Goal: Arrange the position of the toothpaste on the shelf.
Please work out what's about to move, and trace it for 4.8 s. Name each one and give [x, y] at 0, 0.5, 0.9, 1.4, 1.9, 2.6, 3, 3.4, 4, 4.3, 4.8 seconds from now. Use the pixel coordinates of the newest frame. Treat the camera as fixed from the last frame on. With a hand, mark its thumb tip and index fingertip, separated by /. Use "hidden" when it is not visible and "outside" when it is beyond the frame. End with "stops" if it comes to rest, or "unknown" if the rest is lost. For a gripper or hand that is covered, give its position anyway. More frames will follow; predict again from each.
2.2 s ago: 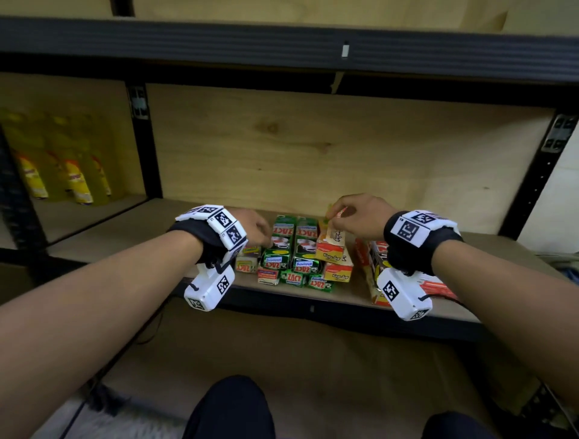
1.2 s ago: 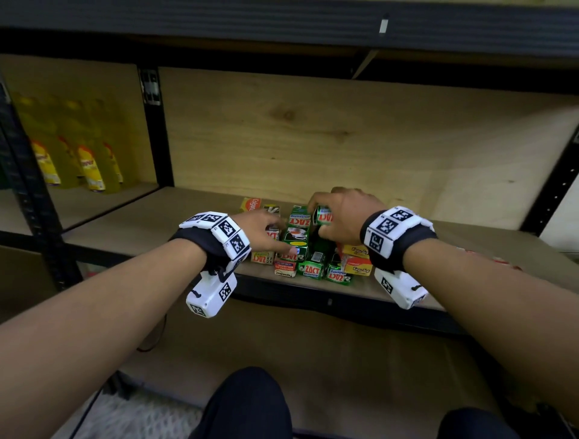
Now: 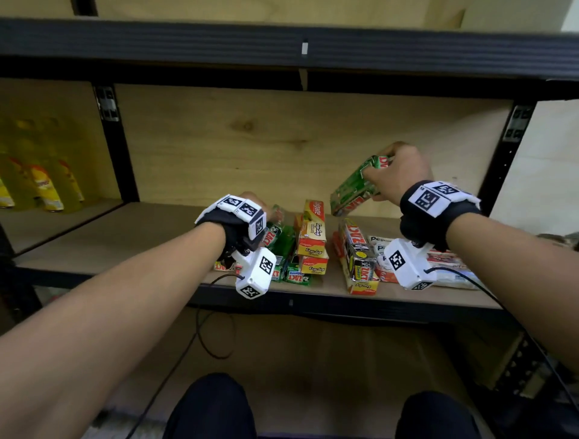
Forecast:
white and red Pepsodent toothpaste box: [249, 271] [249, 271] [249, 271] [249, 271] [249, 271] [251, 258] [252, 268] [251, 262] [262, 223] [280, 211] [286, 210]
green Zact toothpaste box: [358, 186] [344, 209] [341, 242] [336, 251] [334, 265] hidden hidden hidden hidden [334, 264] [334, 264]
left hand: [281, 219]/[269, 219] [287, 229]/[279, 223] [291, 235]/[281, 225] [285, 235]/[286, 223] [282, 234]/[283, 229] [226, 243]/[229, 229] [211, 261]/[218, 226] [211, 269]/[218, 226] [243, 262]/[236, 226] [259, 253]/[249, 220] [264, 225]/[263, 216]
right hand: [362, 169]/[376, 164] [339, 200]/[356, 195] [324, 243]/[335, 230] [323, 274]/[325, 238] [320, 276]/[333, 246] [259, 257]/[250, 242] [256, 267]/[230, 260] [249, 259]/[228, 252] [267, 209]/[261, 189] [293, 199]/[289, 180] [320, 200]/[311, 171]

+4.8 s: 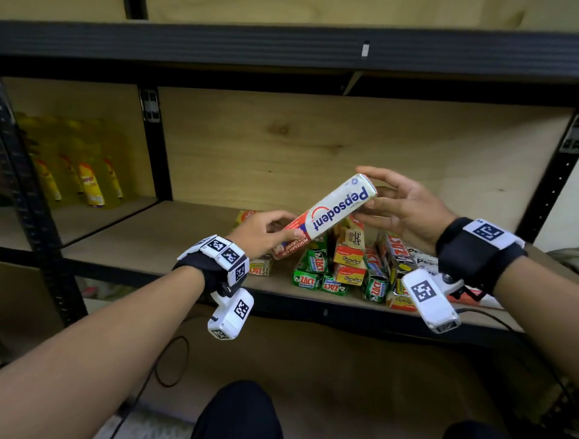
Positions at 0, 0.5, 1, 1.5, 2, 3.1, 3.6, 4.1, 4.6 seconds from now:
white and red Pepsodent toothpaste box: [324, 216] [322, 227] [312, 244] [316, 195] [417, 223] [495, 306] [484, 304] [484, 305] [490, 306]
left hand: [305, 231]/[302, 221] [311, 220]/[310, 208] [319, 195]/[317, 192] [279, 162]/[280, 166] [380, 216]/[364, 204] [464, 300]/[459, 298] [466, 301]/[457, 294] [463, 300]/[452, 288] [462, 289]/[449, 287]
right hand: [366, 208]/[358, 177] [339, 209]/[356, 183] [324, 216]/[341, 193] [341, 222]/[333, 215] [463, 241]/[460, 221] [510, 295]/[516, 294] [455, 272]/[456, 255] [454, 272]/[453, 259] [480, 280]/[464, 272]

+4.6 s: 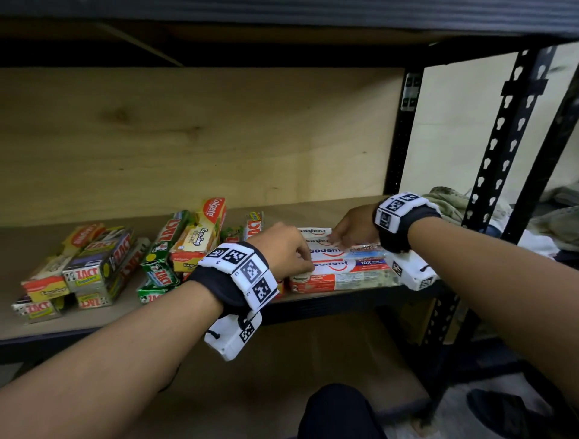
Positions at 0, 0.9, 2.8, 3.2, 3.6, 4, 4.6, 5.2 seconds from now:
red and yellow Colgate toothpaste box: [199, 235] [200, 235] [63, 245] [66, 243] [65, 242] [62, 243] stops
red and yellow Colgate toothpaste box: [194, 275] [194, 275] [194, 275] [194, 275] [194, 275] [194, 275] [194, 275] [189, 255]
black Zact Smokers toothpaste box: [254, 225] [256, 252] [129, 267] [130, 273] [118, 278] [103, 285] stops
left hand: [316, 265]/[308, 264] [216, 239]/[210, 213] [65, 237]/[68, 222] [65, 233]/[69, 222] [60, 235]/[66, 231] [106, 226]/[102, 233] [186, 240]/[178, 224] [169, 257]/[168, 231]
right hand: [340, 247]/[330, 241] [234, 248]/[248, 228] [116, 243]/[141, 237] [131, 253]/[143, 243] unknown

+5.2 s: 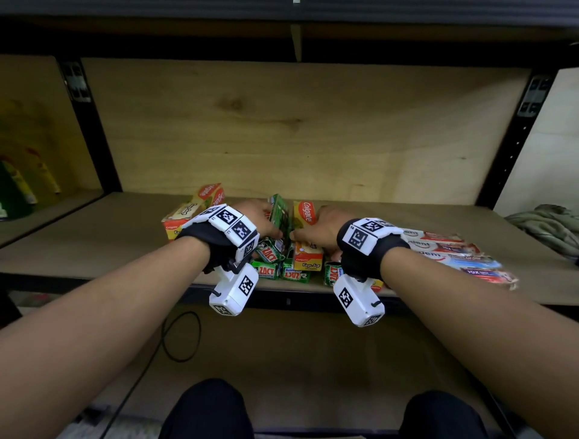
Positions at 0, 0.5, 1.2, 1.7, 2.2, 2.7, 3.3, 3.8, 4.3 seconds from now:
green Zact toothpaste box: [333, 270] [333, 270] [333, 270] [333, 270] [324, 267] [310, 263] [259, 226] [205, 212] [209, 220]
green Zact toothpaste box: [275, 228] [276, 229] [279, 228] [278, 229] [277, 228] [273, 229] [230, 191] [169, 177] [157, 193]
red and yellow Colgate toothpaste box: [307, 236] [314, 237] [368, 242] [365, 246] [352, 219] stops
left hand: [283, 235]/[279, 212] [286, 238]/[275, 207] [288, 238]/[280, 207] [286, 237]/[280, 205] [284, 236]/[276, 206] [280, 238]/[271, 207] [242, 200]/[235, 169] [178, 182]/[175, 160] [163, 192]/[163, 174]
right hand: [287, 235]/[313, 236] [301, 230]/[319, 230] [357, 237]/[360, 229] [345, 228]/[358, 225] [321, 245]/[328, 233] [315, 240]/[328, 243] [290, 212]/[291, 210] [238, 212]/[245, 203] [235, 210]/[242, 217]

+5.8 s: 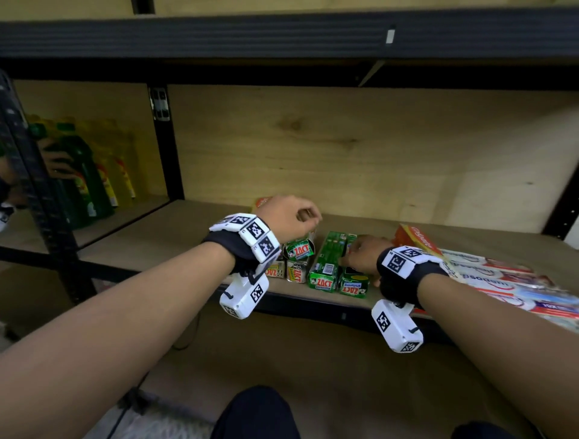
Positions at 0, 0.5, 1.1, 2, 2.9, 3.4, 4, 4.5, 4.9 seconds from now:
green Zact toothpaste box: [327, 261] [330, 262] [336, 259] [283, 175] [222, 233] [226, 239] [229, 232] stops
green Zact toothpaste box: [354, 276] [362, 264] [391, 235] [335, 216] [284, 225] stops
red and yellow Colgate toothpaste box: [418, 241] [418, 241] [418, 241] [418, 241] [418, 241] [418, 241] [418, 241] [429, 260] [447, 253]
left hand: [317, 218]/[320, 219] [339, 241]/[335, 237] [341, 260]/[331, 254] [291, 165]/[280, 156] [236, 215]/[230, 213] [245, 202]/[243, 204] [359, 219]/[357, 222] [393, 253]/[390, 252] [385, 273]/[398, 257]
right hand: [336, 260]/[355, 262] [340, 262]/[359, 259] [377, 238]/[388, 222] [323, 218]/[333, 202] [265, 218]/[281, 217] [302, 208]/[298, 211] [419, 229]/[413, 229] [415, 261]/[439, 253] [443, 249]/[451, 246]

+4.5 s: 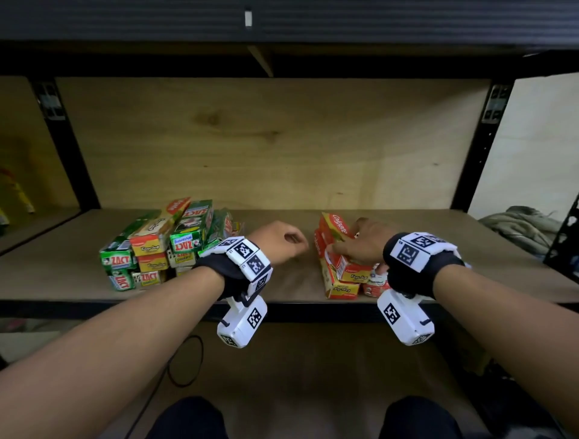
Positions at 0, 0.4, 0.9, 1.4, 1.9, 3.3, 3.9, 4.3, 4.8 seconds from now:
red and yellow Colgate toothpaste box: [343, 246] [359, 237] [381, 242] [385, 254] [378, 248] [376, 248] [371, 245] [371, 245] [354, 236]
red and yellow Colgate toothpaste box: [335, 276] [335, 276] [339, 267] [352, 226] [318, 216] [306, 260] [296, 265] [300, 262] [304, 262]
left hand: [308, 243]/[307, 243] [307, 263]/[319, 245] [319, 275]/[347, 255] [334, 241]/[337, 216] [315, 217]/[307, 193] [325, 249]/[330, 246] [285, 263]/[307, 245] [289, 264]/[304, 246] [272, 266]/[287, 246]
right hand: [327, 249]/[352, 238] [353, 234]/[362, 230] [376, 238]/[385, 219] [366, 242]/[377, 231] [371, 243]/[382, 231] [372, 245]/[381, 230] [371, 247]/[382, 231] [369, 247]/[380, 232] [351, 238]/[353, 218]

